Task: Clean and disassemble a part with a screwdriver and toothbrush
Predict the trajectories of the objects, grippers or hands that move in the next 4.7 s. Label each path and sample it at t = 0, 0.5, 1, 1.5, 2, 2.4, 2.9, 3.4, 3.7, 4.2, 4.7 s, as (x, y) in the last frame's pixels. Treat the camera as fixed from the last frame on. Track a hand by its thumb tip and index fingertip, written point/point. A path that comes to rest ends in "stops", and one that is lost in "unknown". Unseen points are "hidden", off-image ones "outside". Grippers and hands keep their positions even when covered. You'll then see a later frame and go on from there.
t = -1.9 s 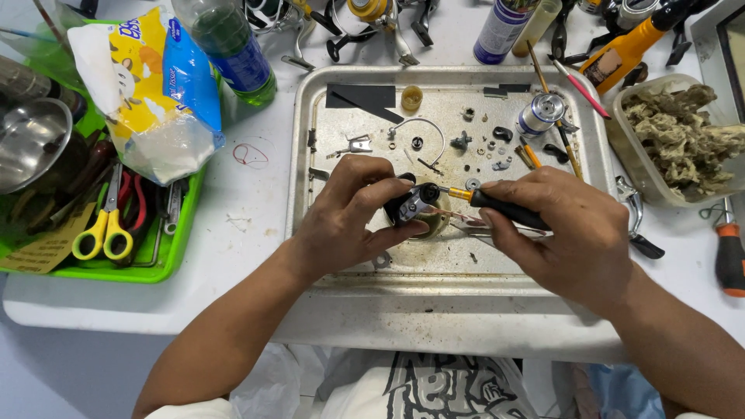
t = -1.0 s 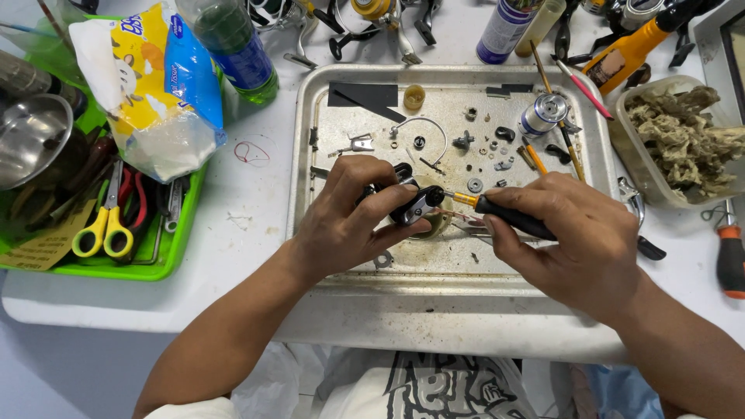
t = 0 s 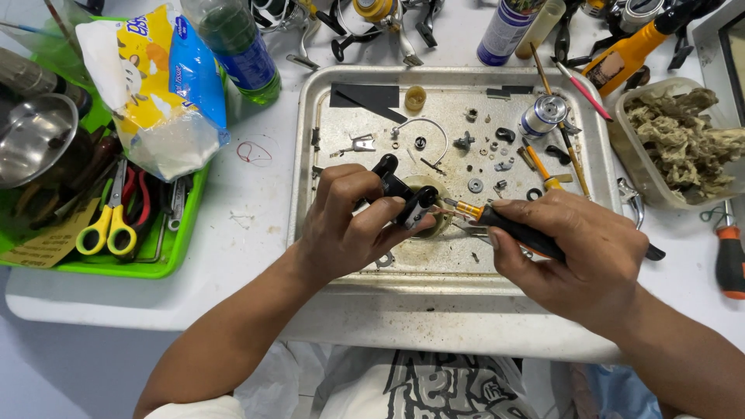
black fishing reel rotor: (406, 196) (403, 195) (406, 199) (406, 198) (412, 203) (407, 199) (413, 200) (410, 205) (401, 193) (390, 191) (389, 194)
black and orange small screwdriver: (498, 221) (489, 224) (486, 226) (490, 221) (495, 218) (500, 207) (490, 214) (500, 202) (522, 191) (666, 164) outside
left hand: (430, 221)/(394, 202) (432, 217)/(390, 205) (433, 219)/(392, 212) (432, 218)/(391, 207) (434, 223)/(400, 207) (436, 228)/(391, 200) (436, 219)/(400, 204) (429, 220)/(404, 190) (420, 214)/(391, 176) (408, 209)/(380, 170) (407, 213)/(382, 175)
right hand: (493, 228)/(507, 206) (480, 234)/(502, 214) (475, 235)/(493, 213) (483, 229)/(496, 205) (486, 223)/(494, 199) (491, 215)/(504, 194) (480, 221)/(496, 198) (493, 210)/(503, 189) (514, 200)/(524, 177) unknown

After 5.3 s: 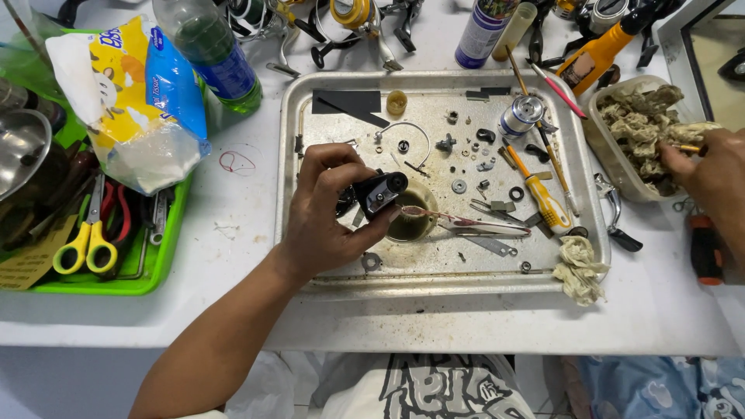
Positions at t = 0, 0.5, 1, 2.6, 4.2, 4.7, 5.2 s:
black fishing reel rotor: (376, 191) (379, 190) (378, 191) (314, 125) (340, 140) (326, 118) (327, 102)
black and orange small screwdriver: (698, 149) (706, 165) (672, 156) (591, 139) hidden hidden (591, 133)
left hand: (395, 209)/(367, 172) (396, 207)/(370, 170) (396, 208)/(369, 170) (312, 121)/(292, 115) (316, 130)/(339, 115) (315, 128)/(318, 99) (341, 109)/(326, 66)
right hand: (662, 145)/(701, 159) (665, 167)/(695, 163) (634, 162)/(682, 167) (571, 130)/(577, 128) unknown

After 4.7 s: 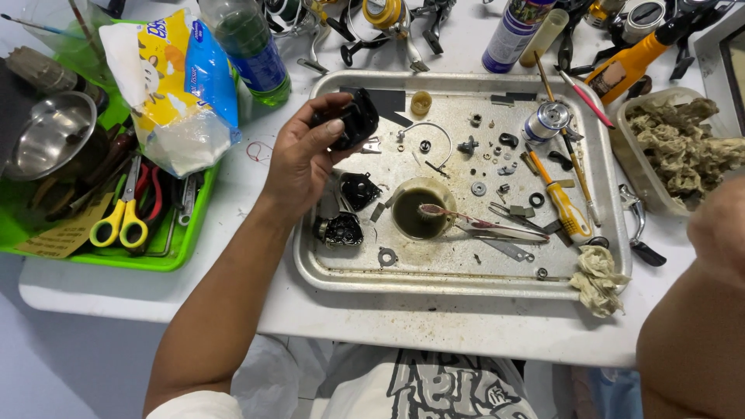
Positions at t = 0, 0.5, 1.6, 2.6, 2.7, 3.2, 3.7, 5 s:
black fishing reel rotor: (352, 118) (352, 102) (361, 116) (361, 120) (358, 120) (364, 116) (402, 156) (416, 164)
black and orange small screwdriver: hidden (625, 146) (523, 238) (503, 277) stops
clear pink toothbrush: (480, 223) (480, 223) (480, 223) (482, 224) (481, 225) (481, 224) (481, 225) (495, 222)
left hand: (340, 126)/(344, 98) (366, 110)/(355, 67) (369, 128)/(368, 87) (361, 119)/(352, 99) (367, 132)/(358, 91) (366, 134)/(370, 97) (395, 175)/(408, 129) (411, 149)/(413, 142)
right hand: outside/(737, 249) (593, 156)/(577, 151) (513, 252)/(499, 234) (505, 239)/(507, 227) (507, 240)/(509, 221) (501, 237)/(506, 225) (496, 234)/(503, 224) (475, 221)/(489, 180)

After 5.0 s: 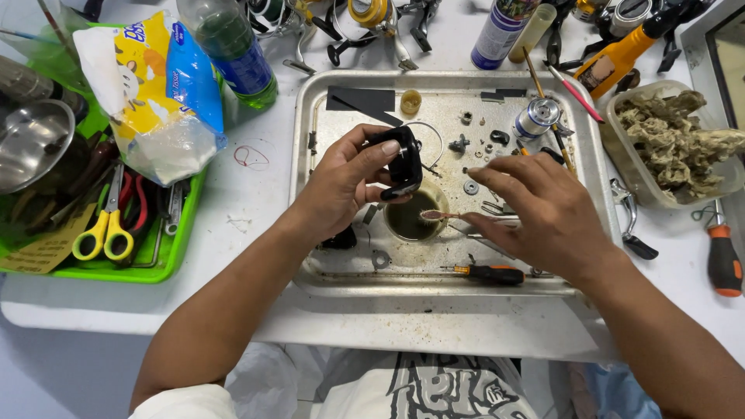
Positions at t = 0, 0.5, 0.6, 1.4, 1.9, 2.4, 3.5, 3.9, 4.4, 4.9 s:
black fishing reel rotor: (399, 162) (424, 165) (425, 165) (394, 144) (386, 143) (391, 155) (389, 156) (390, 159) stops
left hand: (393, 147)/(396, 140) (413, 171)/(403, 160) (422, 191)/(409, 147) (403, 172)/(393, 125) (397, 173)/(389, 125) (405, 178)/(392, 140) (400, 181)/(389, 141) (404, 183)/(393, 140) (401, 183)/(391, 141) (403, 188)/(397, 142)
right hand: (461, 217)/(473, 175) (432, 189)/(444, 146) (439, 187)/(447, 143) (641, 142)/(652, 117) (647, 128)/(656, 120) (635, 169)/(675, 122) (701, 124)/(720, 132) (702, 127)/(730, 134) (633, 232)/(660, 206) (576, 273)/(607, 267)

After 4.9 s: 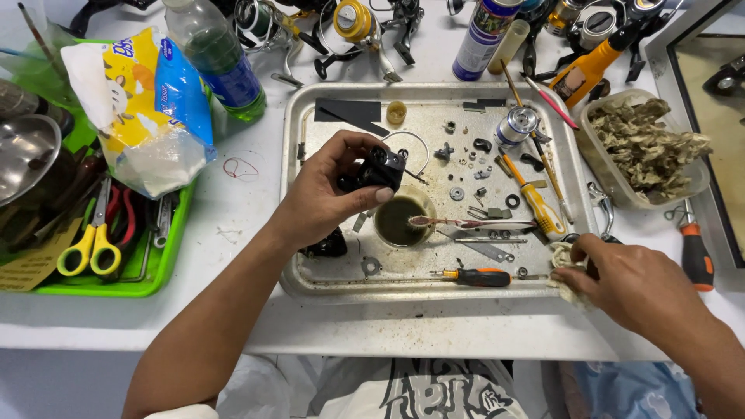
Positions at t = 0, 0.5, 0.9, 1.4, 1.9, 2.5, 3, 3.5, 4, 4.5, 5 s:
black fishing reel rotor: (378, 169) (388, 195) (382, 200) (379, 199) (382, 206) (381, 211) (383, 218) (377, 218) (369, 213) (361, 193) (350, 183)
yellow screwdriver: (532, 196) (528, 192) (559, 187) (502, 209) (486, 211) (484, 215) (483, 222) (466, 213) (456, 210) (455, 177) (444, 160)
left hand: (388, 195)/(382, 151) (393, 218)/(406, 182) (388, 212)/(408, 185) (406, 218)/(410, 180) (407, 223)/(410, 184) (408, 225)/(411, 190) (416, 231)/(408, 200) (404, 219)/(397, 199) (395, 214)/(392, 196) (382, 190)/(383, 175) (366, 177)/(369, 163)
right hand: (559, 273)/(588, 267) (529, 210)/(562, 211) (558, 212)/(585, 210) (534, 229)/(527, 209) (520, 231)/(511, 211) (526, 232)/(519, 220) (515, 241)/(505, 222) (481, 232)/(474, 208) (467, 222)/(462, 195) (498, 143)/(481, 132) (483, 129)/(479, 134)

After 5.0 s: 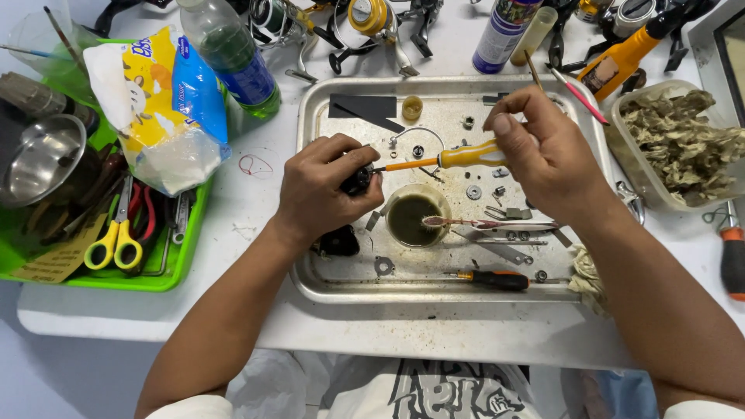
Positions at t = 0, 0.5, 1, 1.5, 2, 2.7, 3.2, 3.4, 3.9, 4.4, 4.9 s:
black fishing reel rotor: (357, 179) (354, 177) (351, 169) (351, 166) (351, 166) (355, 168) (355, 166) (354, 166) (350, 159) (330, 143) (301, 133)
yellow screwdriver: (449, 158) (451, 153) (443, 152) (442, 146) (441, 145) (447, 144) (446, 142) (445, 142) (450, 137) (480, 97) (465, 130)
left hand: (373, 173)/(377, 159) (375, 169)/(375, 157) (373, 163)/(371, 151) (373, 162)/(371, 150) (373, 162)/(371, 151) (376, 163)/(374, 152) (377, 163)/(375, 151) (379, 164)/(376, 151) (375, 158)/(375, 142) (350, 133)/(356, 121) (320, 121)/(329, 116)
right hand: (497, 122)/(493, 128) (500, 136)/(491, 111) (497, 129)/(484, 116) (489, 131)/(483, 104) (484, 131)/(477, 106) (484, 143)/(484, 99) (481, 134)/(475, 121) (480, 151)/(477, 123) (484, 145)/(482, 117) (514, 110)/(503, 91) (467, 160)/(459, 141)

